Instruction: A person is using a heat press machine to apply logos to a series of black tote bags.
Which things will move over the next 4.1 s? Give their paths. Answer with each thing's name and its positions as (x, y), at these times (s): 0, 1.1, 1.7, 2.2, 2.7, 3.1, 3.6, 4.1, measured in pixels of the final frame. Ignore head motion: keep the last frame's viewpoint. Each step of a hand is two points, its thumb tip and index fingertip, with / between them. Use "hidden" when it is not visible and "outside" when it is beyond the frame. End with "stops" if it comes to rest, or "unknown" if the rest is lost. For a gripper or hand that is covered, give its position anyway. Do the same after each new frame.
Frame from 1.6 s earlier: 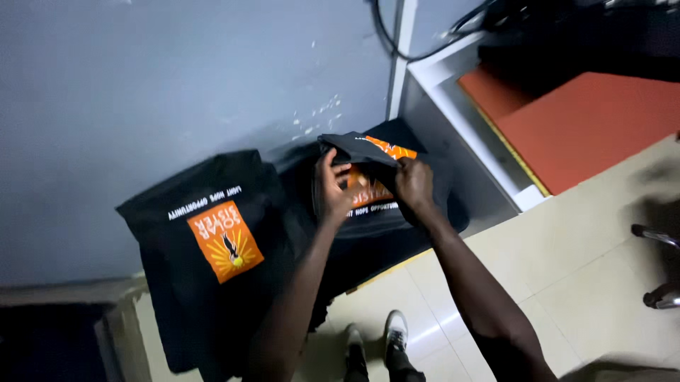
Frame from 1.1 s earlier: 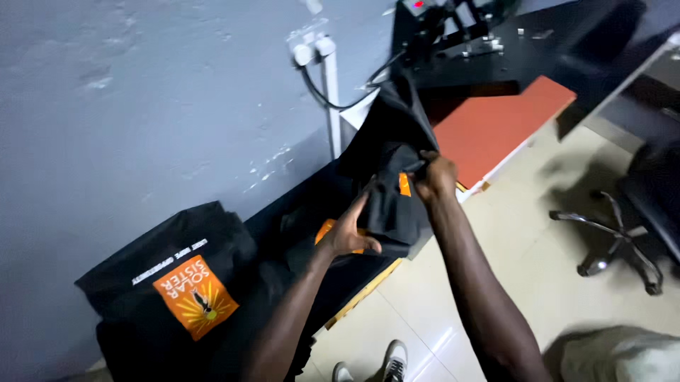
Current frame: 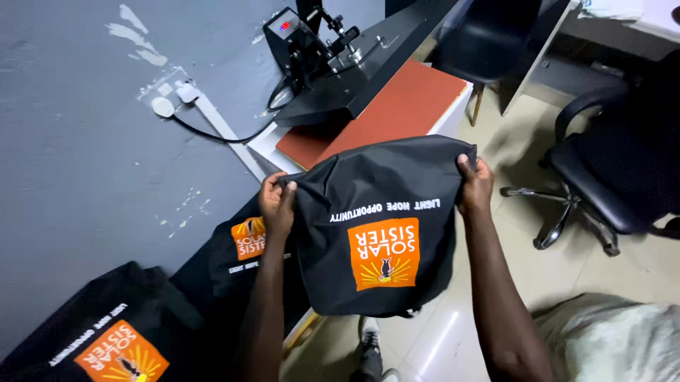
black tote bag with orange logo: (377, 228) (427, 151) (412, 166) (427, 138) (428, 141) (436, 133) (420, 134) (426, 120)
left hand: (295, 186)/(287, 176) (410, 131)/(403, 134) (371, 159)/(371, 165) (364, 176)/(362, 187) (373, 199)/(361, 211) (390, 190)/(392, 192) (369, 203)/(369, 214) (402, 183)/(394, 186)
right hand: (455, 157)/(456, 165) (445, 126)/(441, 114) (467, 139)/(462, 134) (446, 80)/(448, 54) (458, 86)/(455, 72) (459, 74)/(463, 63) (461, 85)/(464, 84) (483, 80)/(474, 73)

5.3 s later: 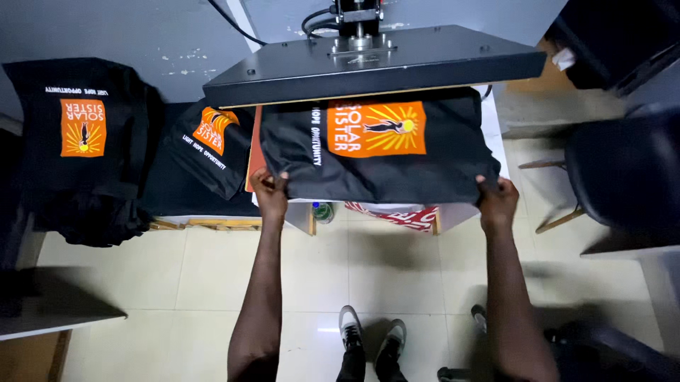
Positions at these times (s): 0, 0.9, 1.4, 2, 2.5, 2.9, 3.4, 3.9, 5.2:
black tote bag with orange logo: (376, 143) (376, 138) (378, 138) (377, 135) (377, 137) (379, 138) (377, 139) (376, 184) (376, 184)
black heat press lid with handle: (370, 62) (370, 62) (370, 62) (370, 62) (370, 62) (370, 62) (370, 62) (370, 62) (357, 110)
left hand: (285, 173)/(266, 168) (287, 179)/(280, 178) (311, 202)/(305, 173) (312, 198)/(310, 167) (304, 195)/(299, 168) (315, 201)/(299, 173) (332, 223)/(314, 187) (380, 148)/(384, 125) outside
right hand: (480, 174)/(489, 177) (482, 185)/(492, 179) (480, 180)/(486, 172) (434, 174)/(449, 156) (426, 176)/(446, 154) (418, 181)/(430, 155) (404, 200)/(411, 179) (392, 140)/(388, 118) outside

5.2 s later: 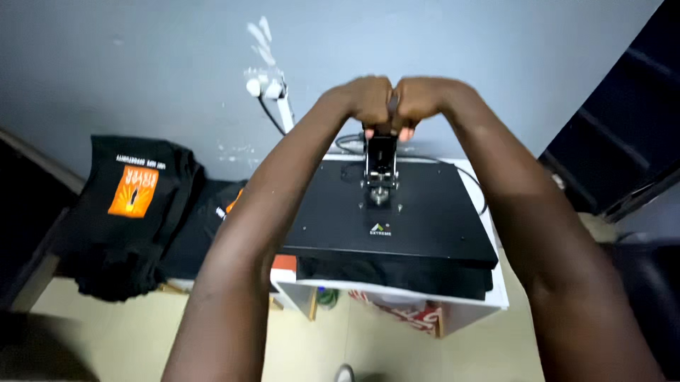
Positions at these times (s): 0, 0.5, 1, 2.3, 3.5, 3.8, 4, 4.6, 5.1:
left hand: (381, 121)/(384, 125) (383, 239)/(371, 237) (385, 253)/(375, 263) (379, 256)/(372, 254) (381, 257)/(373, 254) (386, 254)/(379, 249) (385, 256)/(377, 253) (380, 259)/(374, 254) (379, 257)/(372, 257)
right hand: (392, 135)/(393, 133) (383, 239)/(385, 232) (376, 251)/(381, 251) (380, 255)/(389, 257) stops

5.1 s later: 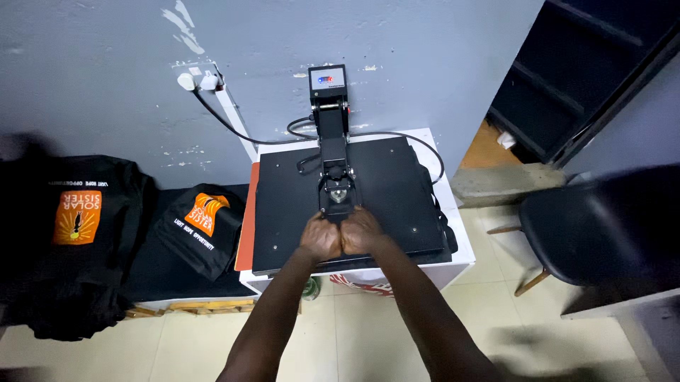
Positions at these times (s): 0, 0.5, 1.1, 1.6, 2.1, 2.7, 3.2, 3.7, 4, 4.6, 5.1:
black heat press lid with handle: (343, 203) (343, 204) (342, 204) (343, 204) (341, 204) (341, 207) (344, 210) (346, 208) (342, 200) (332, 182) (331, 158)
left hand: (340, 243)/(333, 243) (340, 244)/(335, 240) (343, 245)/(337, 239) (340, 244)/(334, 242) (337, 222)/(340, 198) (331, 194)/(323, 199) (334, 170)/(331, 191) (328, 185)/(321, 185) (330, 158)/(326, 158) outside/(306, 1) outside
right hand: (344, 243)/(348, 240) (344, 242)/(349, 241) (346, 242)/(350, 240) (342, 244)/(347, 241) (338, 222)/(333, 207) (337, 179)/(353, 178) (336, 169)/(346, 192) (339, 166)/(349, 179) (320, 186)/(346, 185) (324, 30)/(314, 4) outside

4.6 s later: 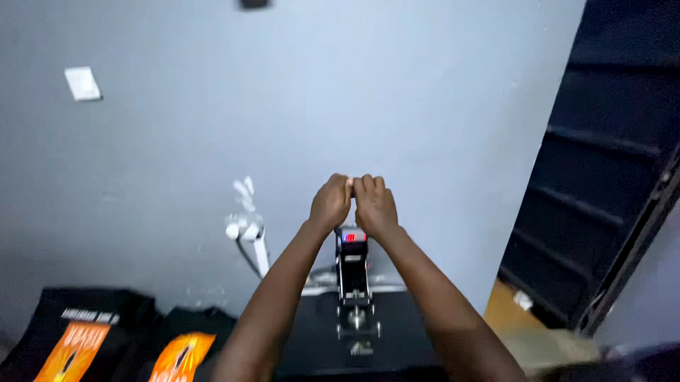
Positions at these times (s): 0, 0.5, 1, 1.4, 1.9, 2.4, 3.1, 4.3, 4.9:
black tote bag with orange logo: hidden hidden hidden (382, 375) (382, 375) (382, 375) outside outside outside
black heat press lid with handle: (359, 334) (361, 311) (361, 313) (366, 310) stops
left hand: (350, 178)/(352, 189) (344, 156)/(345, 142) (344, 170)/(344, 142) (361, 231)/(361, 223) outside outside outside outside outside
right hand: (363, 207)/(358, 192) (354, 162)/(351, 142) (363, 181)/(353, 144) (368, 233)/(366, 223) outside outside outside outside outside

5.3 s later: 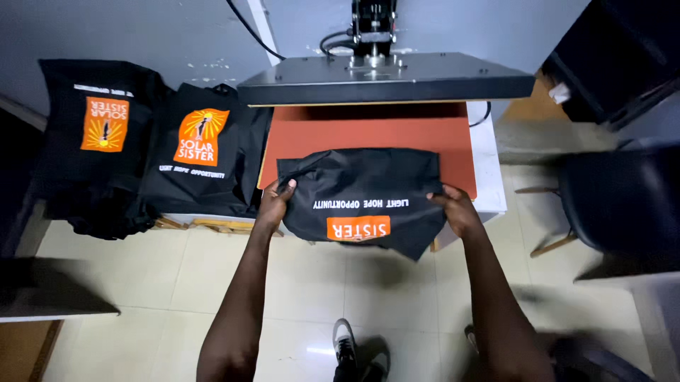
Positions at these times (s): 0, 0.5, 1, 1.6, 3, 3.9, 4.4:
black tote bag with orange logo: (361, 202) (344, 215) (263, 216) (106, 209) outside (51, 112) (70, 118)
left hand: (296, 177)/(298, 181) (248, 172)/(256, 187) (183, 185)/(191, 194) (79, 207)/(69, 191) outside (59, 99)/(53, 77) (94, 107)/(92, 88)
right hand: (434, 197)/(434, 189) (430, 170)/(424, 168) (360, 158)/(357, 157) (230, 159)/(229, 151) (78, 110)/(84, 121) (126, 96)/(125, 98) (112, 111)/(116, 100)

